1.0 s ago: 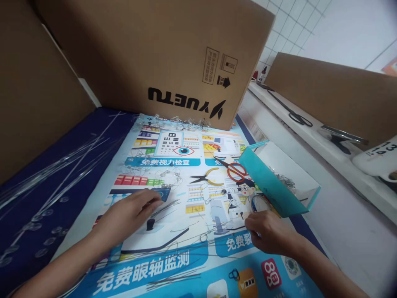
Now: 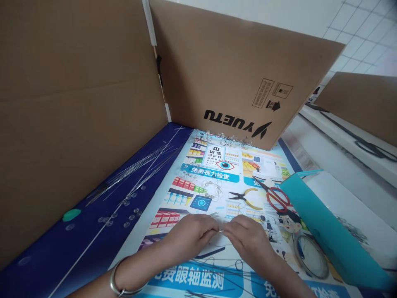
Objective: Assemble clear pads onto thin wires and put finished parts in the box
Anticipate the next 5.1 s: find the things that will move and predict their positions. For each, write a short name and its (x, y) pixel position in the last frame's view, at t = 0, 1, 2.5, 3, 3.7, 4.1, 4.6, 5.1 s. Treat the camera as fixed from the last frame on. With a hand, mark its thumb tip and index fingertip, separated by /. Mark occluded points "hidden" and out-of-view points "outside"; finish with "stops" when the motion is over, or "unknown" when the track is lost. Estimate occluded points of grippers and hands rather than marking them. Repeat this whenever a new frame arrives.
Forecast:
bundle of short thin wires: (218, 225) (220, 224) (224, 224) (224, 222) (215, 222) (217, 230) (227, 230) (221, 223)
left hand: (213, 230)/(218, 236) (211, 234)/(212, 240) (210, 234)/(229, 235) (212, 229)/(223, 231) (208, 230)/(212, 235) (217, 241)/(219, 251) (221, 242)/(219, 248) (225, 234)/(224, 228)
right hand: (229, 232)/(224, 231) (232, 236)/(228, 241) (234, 227)/(233, 235) (233, 227)/(231, 223) (232, 229)/(227, 231) (226, 243)/(221, 245) (246, 223)/(240, 217) (286, 204)/(280, 189)

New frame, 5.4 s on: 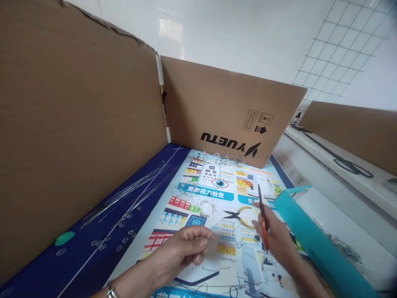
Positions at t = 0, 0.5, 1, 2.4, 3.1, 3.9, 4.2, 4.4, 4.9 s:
red-handled scissors: (263, 219) (234, 257) (233, 260) (235, 259) (242, 254) (265, 222) stops
bundle of short thin wires: (211, 234) (214, 254) (213, 253) (211, 247) (213, 244) (202, 233) (204, 233) (205, 235) (199, 234)
left hand: (209, 241)/(213, 239) (210, 254)/(217, 251) (213, 259)/(221, 252) (202, 249)/(217, 241) (205, 249)/(217, 250) (203, 226)/(200, 230) (203, 227)/(200, 231) (205, 229)/(201, 233) (194, 231)/(197, 237)
right hand: (257, 221)/(257, 206) (227, 263)/(227, 245) (226, 269)/(229, 257) (225, 266)/(225, 259) (229, 252)/(231, 257) (267, 224)/(264, 214) (247, 227)/(245, 228) (213, 250)/(212, 241) (215, 234)/(210, 236)

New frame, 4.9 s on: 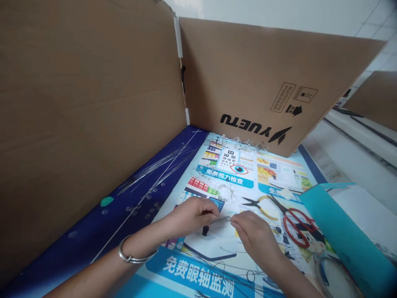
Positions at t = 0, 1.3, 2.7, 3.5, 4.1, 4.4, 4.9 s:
bundle of short thin wires: (220, 219) (221, 218) (220, 219) (225, 218) (224, 218) (222, 218) (231, 227)
left hand: (216, 216)/(219, 223) (209, 218)/(212, 223) (215, 211)/(213, 218) (218, 214)/(217, 219) (215, 212)/(216, 217) (215, 212)/(215, 217) (230, 232)/(229, 241)
right hand: (237, 223)/(231, 223) (236, 218)/(232, 219) (234, 220)/(235, 224) (240, 220)/(238, 224) (238, 221)/(237, 227) (237, 220)/(238, 227) (238, 233)/(236, 235)

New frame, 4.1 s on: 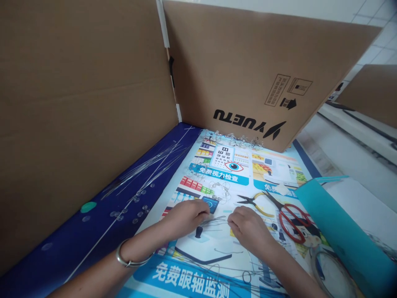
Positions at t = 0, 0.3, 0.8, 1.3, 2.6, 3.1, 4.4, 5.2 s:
red-handled scissors: (288, 216) (288, 216) (288, 216) (286, 214) (276, 235) (243, 247) (277, 221) (291, 211)
bundle of short thin wires: (218, 219) (216, 218) (225, 229) (227, 225) (223, 230) (219, 244) (223, 224) (226, 220)
left hand: (209, 213)/(209, 218) (208, 213)/(208, 218) (223, 234)/(223, 244) (224, 224)/(223, 232) (217, 229)/(219, 236) (219, 250)/(221, 253) (215, 222)/(221, 228) (220, 220)/(223, 226)
right hand: (233, 220)/(233, 226) (233, 220)/(233, 227) (232, 234)/(231, 237) (286, 221)/(278, 214) (269, 244)/(266, 219) (238, 262)/(235, 237) (273, 222)/(274, 208) (295, 213)/(295, 202)

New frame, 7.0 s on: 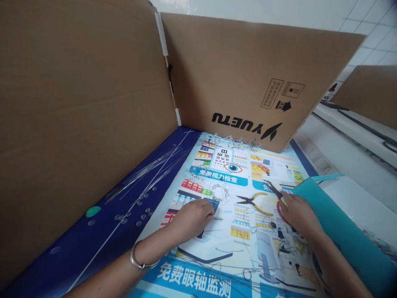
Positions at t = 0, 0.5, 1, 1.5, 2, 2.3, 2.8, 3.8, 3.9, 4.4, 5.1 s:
bundle of short thin wires: (215, 218) (204, 219) (202, 216) (202, 216) (202, 217) (203, 217) (202, 218) (202, 217) (208, 216) (214, 216) (209, 215)
left hand: (211, 213)/(212, 219) (195, 191)/(203, 197) (185, 194)/(198, 195) (184, 195)/(198, 194) (186, 196)/(199, 195) (187, 197)/(200, 196) (186, 196)/(199, 196) (200, 198)/(202, 202) (208, 210)/(209, 213) (213, 218)/(218, 218) (207, 219)/(207, 216)
right hand: (284, 203)/(282, 192) (251, 208)/(247, 202) (232, 209)/(226, 206) (230, 210)/(223, 206) (230, 211)/(223, 207) (230, 212)/(223, 208) (231, 213)/(223, 209) (240, 209)/(232, 206) (243, 208)/(235, 205) (238, 208)/(230, 207) (234, 209)/(226, 208)

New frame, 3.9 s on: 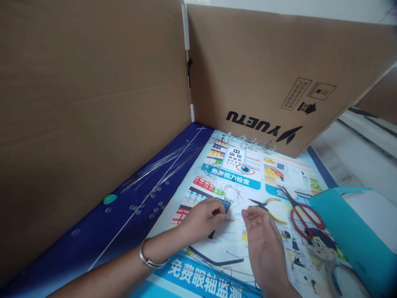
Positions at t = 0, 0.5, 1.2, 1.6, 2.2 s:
left hand: (225, 213)/(226, 217) (230, 221)/(235, 222) (221, 222)/(221, 218) (218, 217)/(220, 220) (226, 222)/(223, 225)
right hand: (265, 216)/(256, 212) (259, 215)/(250, 213) (253, 215)/(245, 213) (265, 213)/(256, 211) outside

